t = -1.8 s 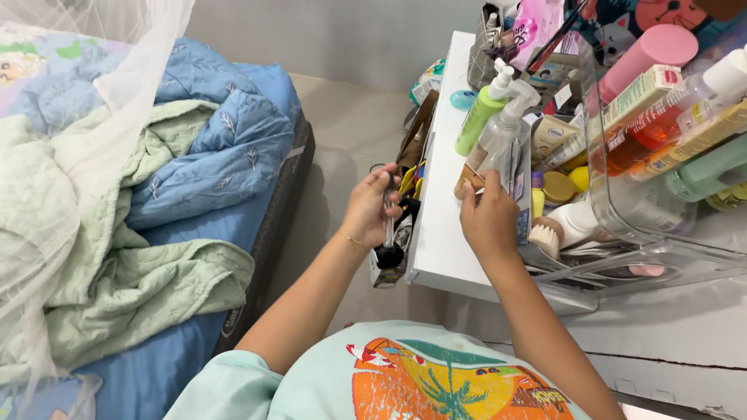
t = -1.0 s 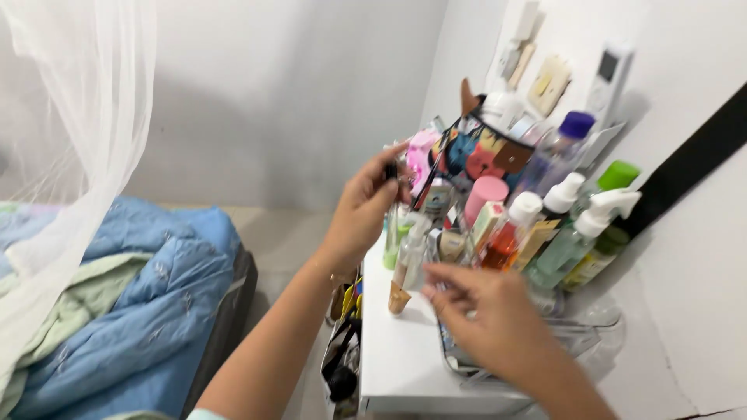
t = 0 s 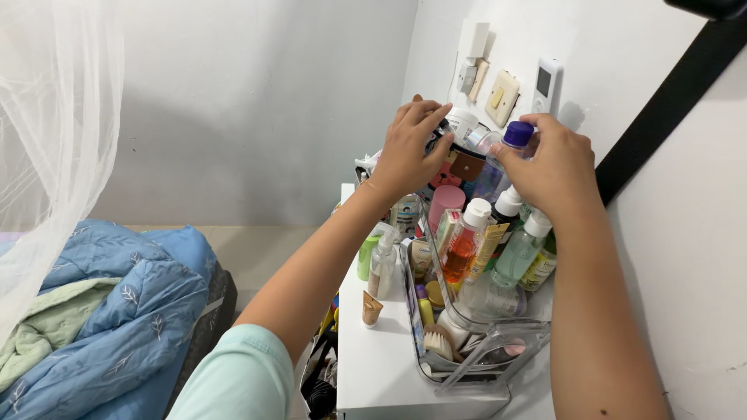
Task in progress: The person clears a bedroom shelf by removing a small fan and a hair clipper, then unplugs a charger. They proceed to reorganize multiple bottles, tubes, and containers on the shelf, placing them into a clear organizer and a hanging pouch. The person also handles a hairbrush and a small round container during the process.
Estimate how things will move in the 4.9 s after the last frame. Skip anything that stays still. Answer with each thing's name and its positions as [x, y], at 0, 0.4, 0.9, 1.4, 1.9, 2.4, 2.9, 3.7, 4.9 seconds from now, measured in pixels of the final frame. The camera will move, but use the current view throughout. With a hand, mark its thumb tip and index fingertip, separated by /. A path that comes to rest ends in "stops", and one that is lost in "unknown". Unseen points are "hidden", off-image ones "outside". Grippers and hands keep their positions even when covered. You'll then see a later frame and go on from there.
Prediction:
clear bottle with purple cap: [504, 161] [540, 118] [377, 309] [378, 321] stops
orange bottle with white cap: [463, 245] [463, 245] [463, 245] [463, 245] [463, 245] [471, 236] [490, 274] [303, 244] [351, 293]
slim yellow tube: [489, 247] [489, 247] [489, 247] [489, 247] [489, 247] [493, 251] [434, 242] [332, 227] hidden
pale green trigger spray bottle: [519, 251] [519, 251] [519, 251] [519, 251] [519, 251] [527, 232] [519, 227] [438, 226] [394, 330]
small olive green bottle: [540, 266] [540, 266] [540, 266] [540, 266] [540, 266] [548, 249] [535, 266] [463, 278] [408, 366]
left hand: [449, 136]/[448, 105] [428, 151]/[408, 110] [363, 307]/[368, 280] [383, 353]/[375, 313] [439, 269]/[423, 235] [481, 260]/[453, 230] [486, 289]/[488, 256] [350, 251]/[336, 253] [366, 311]/[365, 300]
right hand: [495, 152]/[526, 127] [560, 75]/[584, 48] [372, 291]/[373, 268] [376, 318]/[378, 291] [531, 246]/[579, 209] [505, 243]/[550, 227] [497, 250]/[525, 234] [436, 242]/[462, 223] [394, 350]/[414, 330]

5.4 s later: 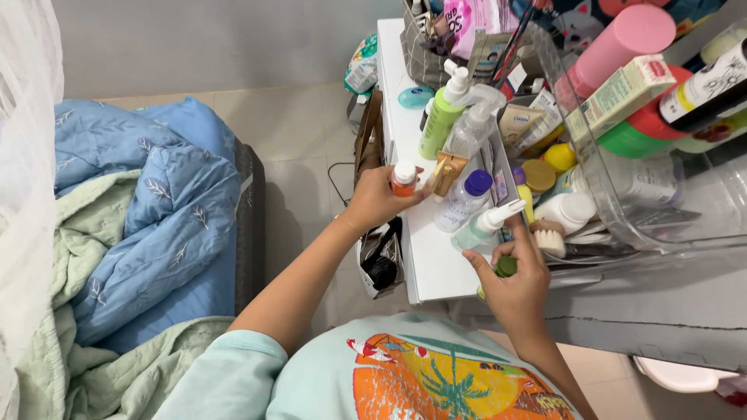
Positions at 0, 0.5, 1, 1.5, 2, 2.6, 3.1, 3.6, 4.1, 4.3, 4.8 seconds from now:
orange bottle with white cap: [404, 180] [419, 209] [432, 226] [438, 231] stops
small olive green bottle: [501, 271] [487, 265] [484, 265] [484, 256] stops
black spray bottle with white nozzle: [706, 91] [706, 91] [706, 91] [706, 91] [706, 91] outside [382, 137] [422, 147] stops
left hand: [429, 194]/[416, 177] [446, 229]/[431, 205] [436, 256]/[428, 218] [404, 248]/[416, 215] [607, 112]/[608, 90] [693, 107]/[706, 53] [401, 154]/[394, 124] [428, 169]/[422, 137] [390, 113]/[399, 83] [454, 81]/[469, 64] [444, 81]/[453, 72]
right hand: [468, 256]/[509, 212] [452, 246]/[491, 249] [464, 274]/[504, 245] [479, 292]/[516, 252] outside outside [511, 162]/[517, 108] [495, 176]/[495, 147] outside outside outside

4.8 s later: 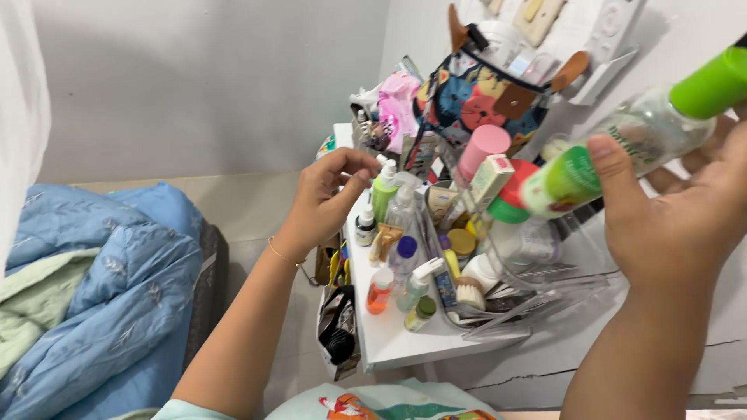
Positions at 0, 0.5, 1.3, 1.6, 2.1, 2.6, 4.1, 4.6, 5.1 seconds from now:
clear bottle with bright green cap: [636, 134] [352, 182] [373, 171] [360, 173] stops
green jar with red lid: [514, 192] [514, 192] [514, 192] [514, 192] [517, 192] [538, 196] [354, 165] [357, 162] [346, 160]
left hand: [369, 173]/[376, 167] [354, 217]/[341, 164] [373, 200]/[362, 164] [350, 174]/[351, 150] [429, 177]/[434, 155] [482, 210]/[474, 174] [359, 162]/[352, 165] [364, 155]/[356, 161] [333, 150]/[332, 156]
right hand: [597, 152]/[708, 98] [351, 194]/[372, 122] [403, 244]/[401, 211] [442, 257]/[436, 227] [500, 213]/[530, 163] [515, 215]/[555, 162] [361, 228]/[371, 183] [364, 246]/[374, 205] [376, 262]/[385, 222]

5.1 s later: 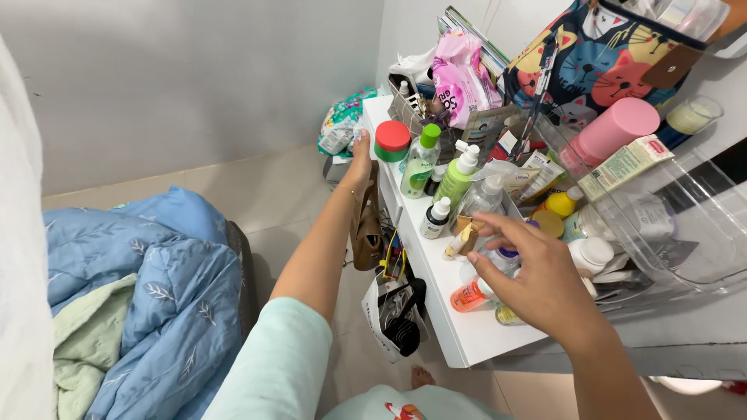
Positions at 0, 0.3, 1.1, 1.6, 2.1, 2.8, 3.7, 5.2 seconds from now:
pink bottle: [610, 132] [610, 132] [595, 150] [681, 120] [466, 324] [483, 323] [479, 318] [488, 332]
small cream carton with red logo: [624, 167] [624, 167] [716, 171] outside [533, 336] [510, 319] [508, 312] [524, 327]
navy bottle with cream cap: [685, 121] [685, 121] [685, 121] [685, 121] [685, 121] [685, 121] [685, 121] [702, 153]
left hand: [365, 129]/[357, 133] [427, 137]/[419, 112] [588, 144]/[633, 126] [642, 158]/[672, 84] [473, 345]/[464, 295] [490, 346]/[483, 297] [472, 346]/[459, 312] [550, 135]/[537, 135]
right hand: [472, 261]/[474, 215] [569, 249]/[569, 223] [709, 174]/[723, 158] outside [531, 339]/[536, 316] [499, 333]/[505, 313] [496, 333]/[502, 326] [661, 153]/[673, 116]

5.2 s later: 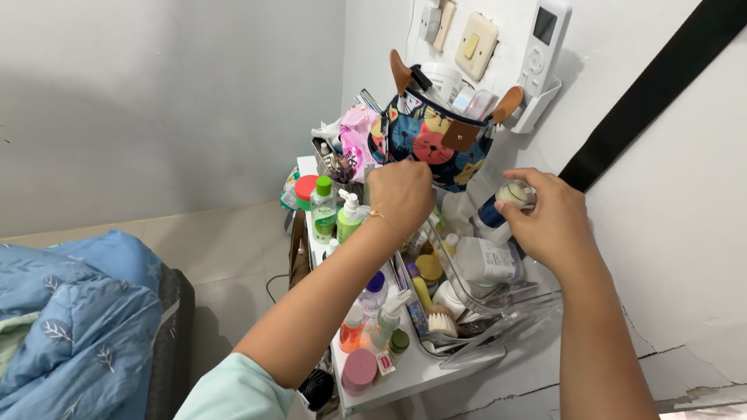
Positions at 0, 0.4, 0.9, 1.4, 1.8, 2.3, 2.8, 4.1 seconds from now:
slim vial with black top: [420, 78] [420, 78] [420, 78] [420, 78] [420, 78] [429, 35] [373, 115] [423, 80]
navy bottle with cream cap: [504, 204] [491, 227] [479, 225] [417, 236] stops
small clear plastic cap: hidden hidden [409, 193] [368, 204] [353, 157] [355, 116] [361, 112] hidden
left hand: [427, 191]/[418, 191] [428, 191]/[413, 186] [414, 204]/[406, 191] [373, 219]/[369, 189] [359, 169]/[357, 144] [353, 125]/[359, 103] [363, 125]/[367, 93] [323, 202]/[339, 187]
right hand: [499, 206]/[506, 178] [487, 230]/[488, 196] [472, 227]/[477, 187] [387, 220]/[390, 195] [447, 86]/[448, 71] [425, 55]/[433, 45] [384, 127]/[384, 117] [473, 157]/[484, 139]

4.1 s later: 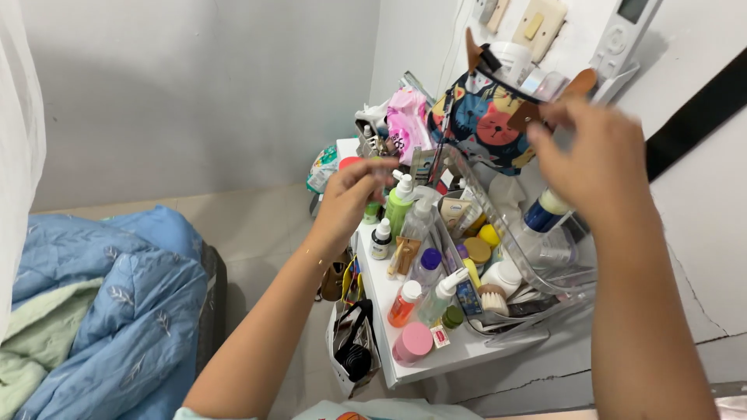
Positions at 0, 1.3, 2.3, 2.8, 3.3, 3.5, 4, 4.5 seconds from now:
navy bottle with cream cap: [545, 211] [382, 288] [386, 284] stops
small clear plastic cap: hidden [348, 260] [398, 225] hidden hidden hidden hidden hidden
left hand: [380, 180]/[395, 166] [352, 265]/[358, 249] [401, 234]/[400, 215] [398, 244]/[394, 209] [384, 290]/[386, 284] [374, 307]/[377, 304] [369, 316]/[369, 316] [357, 291]/[350, 293]
right hand: [539, 138]/[550, 121] [408, 282]/[402, 274] [406, 281]/[410, 263] [419, 275]/[422, 253] [487, 330]/[486, 310] [540, 355]/[541, 333] [493, 345]/[489, 331] [467, 334]/[476, 338]

